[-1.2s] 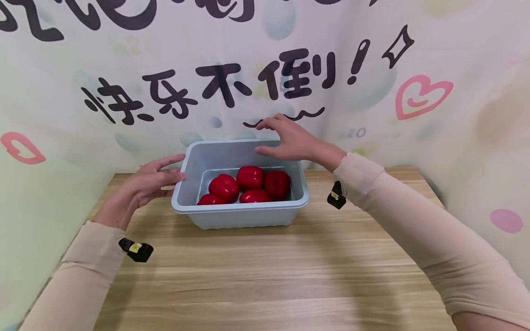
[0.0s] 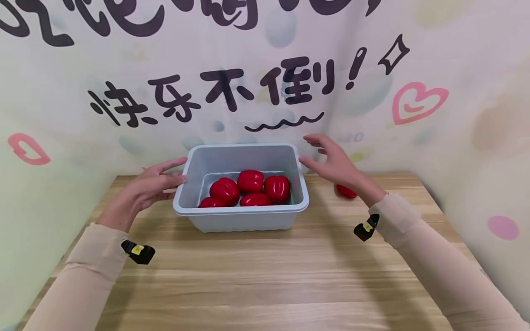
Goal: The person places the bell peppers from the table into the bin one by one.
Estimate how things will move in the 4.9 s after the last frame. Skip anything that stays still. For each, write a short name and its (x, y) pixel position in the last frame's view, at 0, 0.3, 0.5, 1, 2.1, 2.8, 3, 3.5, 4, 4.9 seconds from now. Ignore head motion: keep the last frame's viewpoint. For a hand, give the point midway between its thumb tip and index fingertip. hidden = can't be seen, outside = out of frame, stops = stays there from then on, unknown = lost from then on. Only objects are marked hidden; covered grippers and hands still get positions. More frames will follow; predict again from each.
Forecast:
red bell pepper: (345, 190) (345, 190) (345, 190) (345, 190) (345, 190) (345, 190) (345, 190) (359, 173) (353, 169) (358, 164)
right hand: (301, 149) (312, 153) (318, 158) (331, 169) (366, 188) (361, 185) (357, 182) (352, 175) (344, 171) (344, 168)

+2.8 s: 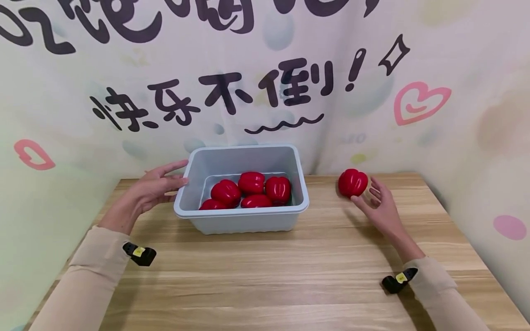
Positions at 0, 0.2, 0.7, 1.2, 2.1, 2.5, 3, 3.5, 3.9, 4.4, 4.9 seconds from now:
red bell pepper: (353, 183) (353, 183) (351, 181) (348, 177) (350, 173) (348, 169) (347, 164) (343, 159) (337, 153) (325, 147) (311, 145)
right hand: (362, 186) (359, 183) (353, 176) (346, 171) (345, 169) (342, 163) (342, 156) (337, 151) (329, 145) (317, 139) (303, 137)

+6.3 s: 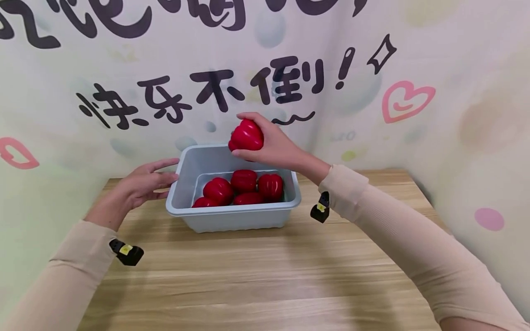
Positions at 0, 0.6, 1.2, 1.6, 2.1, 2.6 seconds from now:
red bell pepper: (246, 137) (226, 144) (219, 161) (224, 173) stops
right hand: (236, 135) (217, 147) (208, 149) (217, 140) (249, 141) (270, 146)

